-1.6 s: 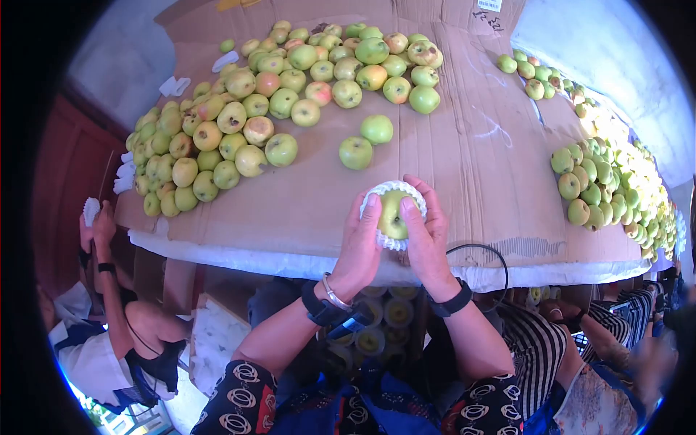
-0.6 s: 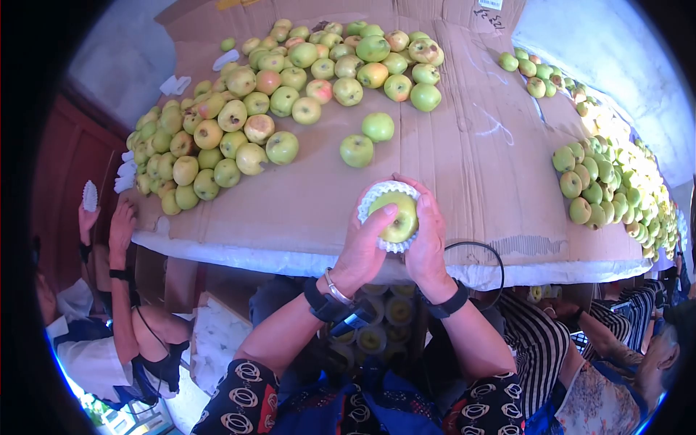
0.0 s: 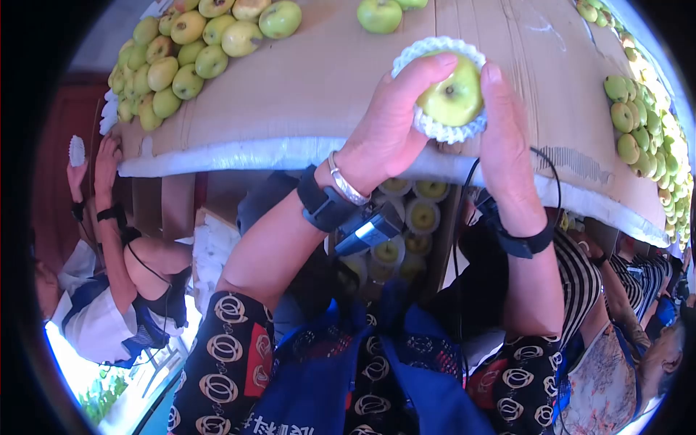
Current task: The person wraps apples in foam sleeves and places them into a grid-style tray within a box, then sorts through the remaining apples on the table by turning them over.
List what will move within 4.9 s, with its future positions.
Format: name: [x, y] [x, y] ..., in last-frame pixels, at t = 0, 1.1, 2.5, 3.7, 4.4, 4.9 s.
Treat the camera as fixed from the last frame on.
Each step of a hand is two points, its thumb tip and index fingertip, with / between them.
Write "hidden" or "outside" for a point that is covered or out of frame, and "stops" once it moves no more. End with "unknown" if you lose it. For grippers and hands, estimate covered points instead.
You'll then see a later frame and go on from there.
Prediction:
green apple in white foam sleeve: [446, 90] [398, 147] [417, 260] [417, 243] [424, 244] [418, 246]
left hand: [442, 54]/[463, 54] [401, 136]/[409, 116] [299, 88]/[332, 73] [323, 95]/[349, 91] [328, 90]/[348, 85] unknown
right hand: [493, 66]/[452, 59] [373, 190]/[390, 95] [406, 279]/[419, 247] [403, 256]/[420, 230] [418, 258]/[425, 225] [411, 263]/[420, 232]

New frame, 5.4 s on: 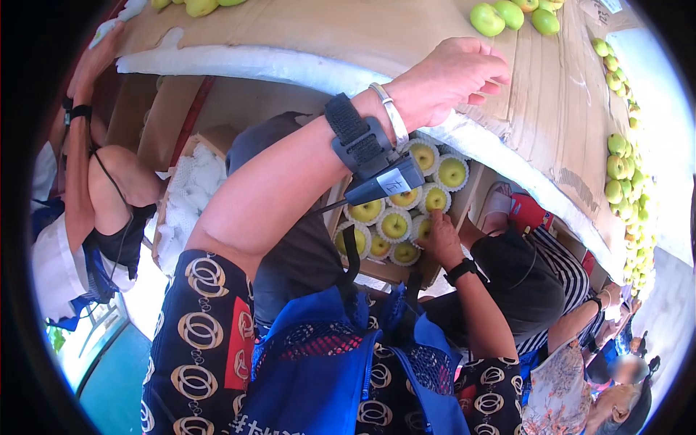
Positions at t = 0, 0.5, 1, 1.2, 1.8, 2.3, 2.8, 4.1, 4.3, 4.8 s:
green apple in white foam sleeve: [423, 231] [433, 243] stops
left hand: [509, 71]/[508, 71] [495, 46]/[496, 47] [467, 10]/[467, 7] [473, 11]/[471, 10] [344, 7]/outside [291, 178]/[292, 155] [223, 240]/[227, 229] [217, 270]/[193, 257] [268, 250]/[236, 221] [435, 227]/[423, 194]
right hand: [419, 241]/[433, 214] [453, 202]/[456, 199] [587, 134]/[574, 113] [597, 120]/[585, 100] [638, 131]/[615, 122] [656, 164]/[645, 142] [660, 278]/[666, 262] [321, 335]/[321, 321] [361, 271]/[361, 261] [418, 237]/[425, 225]

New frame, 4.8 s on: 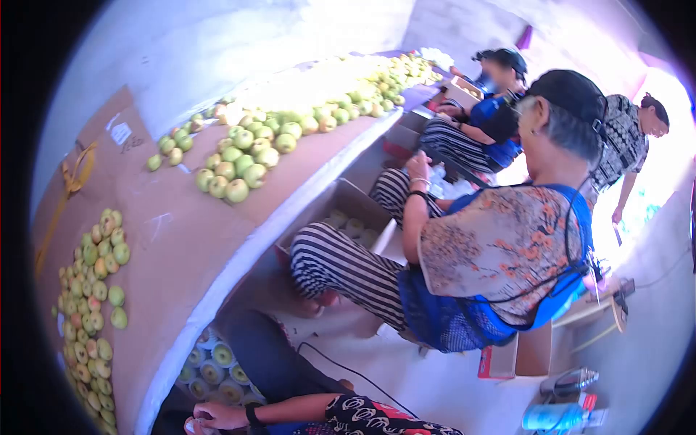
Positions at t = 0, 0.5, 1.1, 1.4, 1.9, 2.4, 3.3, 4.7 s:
white foam net sleeve: [196, 426] [210, 407] outside outside outside outside [205, 432] [191, 431]
left hand: [197, 415]/[188, 410] [201, 403]/[196, 396] outside outside outside/[182, 430] outside/[190, 432] [196, 434]/[195, 429] [198, 431]/[178, 419]
right hand: [202, 424]/[199, 418] [204, 395]/[207, 395] [189, 428]/[196, 430] [191, 432]/[202, 433] outside/[197, 434] outside [189, 412]/[192, 418] [185, 417]/[180, 418]

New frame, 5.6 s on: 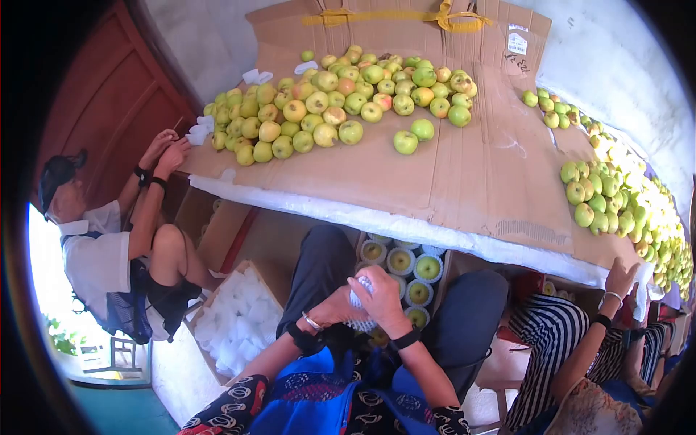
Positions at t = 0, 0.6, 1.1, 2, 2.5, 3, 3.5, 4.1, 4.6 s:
white foam net sleeve: [360, 300] [357, 293] [362, 264] [340, 260] [360, 276] [359, 305] [369, 280] [372, 278] [366, 277]
green apple: [405, 142] [405, 142] [405, 142] [406, 152] [432, 266] [402, 296] [383, 289] [374, 292] [384, 292]
left hand: [372, 317]/[372, 295] [370, 315]/[376, 312] [374, 289]/[378, 288] [332, 271]/[336, 263] [340, 280]/[343, 270] [344, 300]/[349, 285] [363, 294]/[365, 277] [364, 295]/[365, 285] [361, 297]/[361, 290]
right hand: [352, 282]/[360, 279] [355, 263]/[363, 252] [358, 225]/[367, 209] [399, 158]/[414, 142] [420, 288]/[439, 234] [412, 303]/[397, 282] [380, 299]/[390, 277] [369, 304]/[385, 282] [369, 303]/[397, 278]

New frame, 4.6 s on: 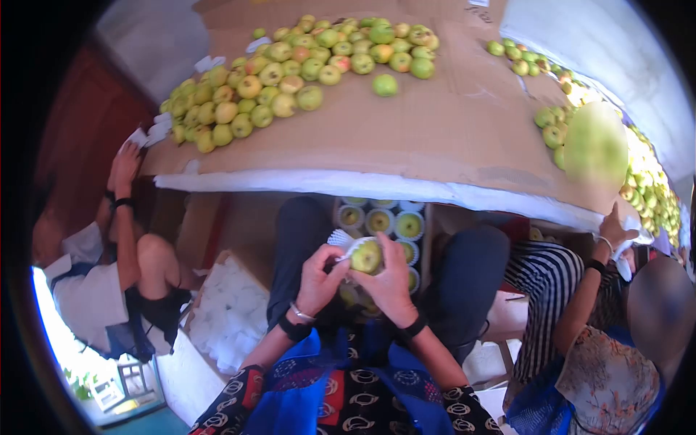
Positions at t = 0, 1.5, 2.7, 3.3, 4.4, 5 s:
white foam net sleeve: [346, 244] [346, 235] [354, 240] [357, 245] [362, 257] [343, 268]
green apple: [367, 257] [353, 248] [362, 249] [362, 251] hidden [345, 265]
left hand: [344, 265]/[342, 258] [332, 252]/[329, 225] [330, 251]/[335, 238] [351, 266]/[350, 257] [344, 240]/[353, 234] [323, 243]/[343, 241]
right hand: [353, 270]/[378, 239] [355, 264]/[367, 242] [357, 257]/[369, 227] [363, 259]/[371, 230] [364, 259]/[366, 239] [348, 272]/[352, 253]

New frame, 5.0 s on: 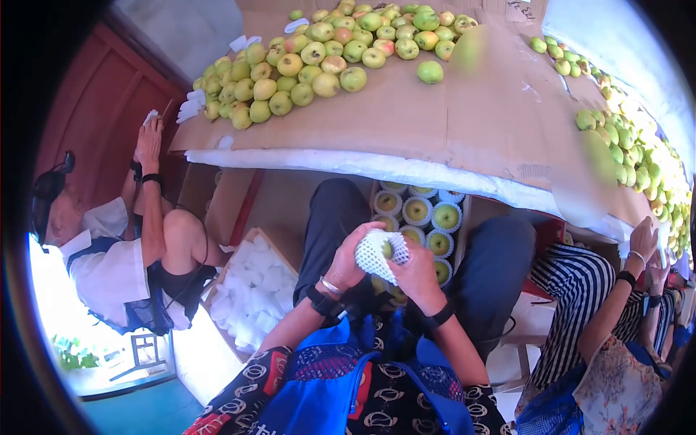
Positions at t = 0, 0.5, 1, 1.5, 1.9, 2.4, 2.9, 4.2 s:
green apple: [384, 251] [381, 252] [380, 250] [378, 250] [382, 252] [379, 245] [379, 246] [371, 246]
right hand: [385, 259]/[391, 239] [385, 255]/[391, 239] [386, 255]/[388, 238] [382, 251]/[381, 236] [389, 250]/[401, 228] [399, 247]/[401, 238] [381, 260]/[390, 232] [400, 240]/[394, 234]

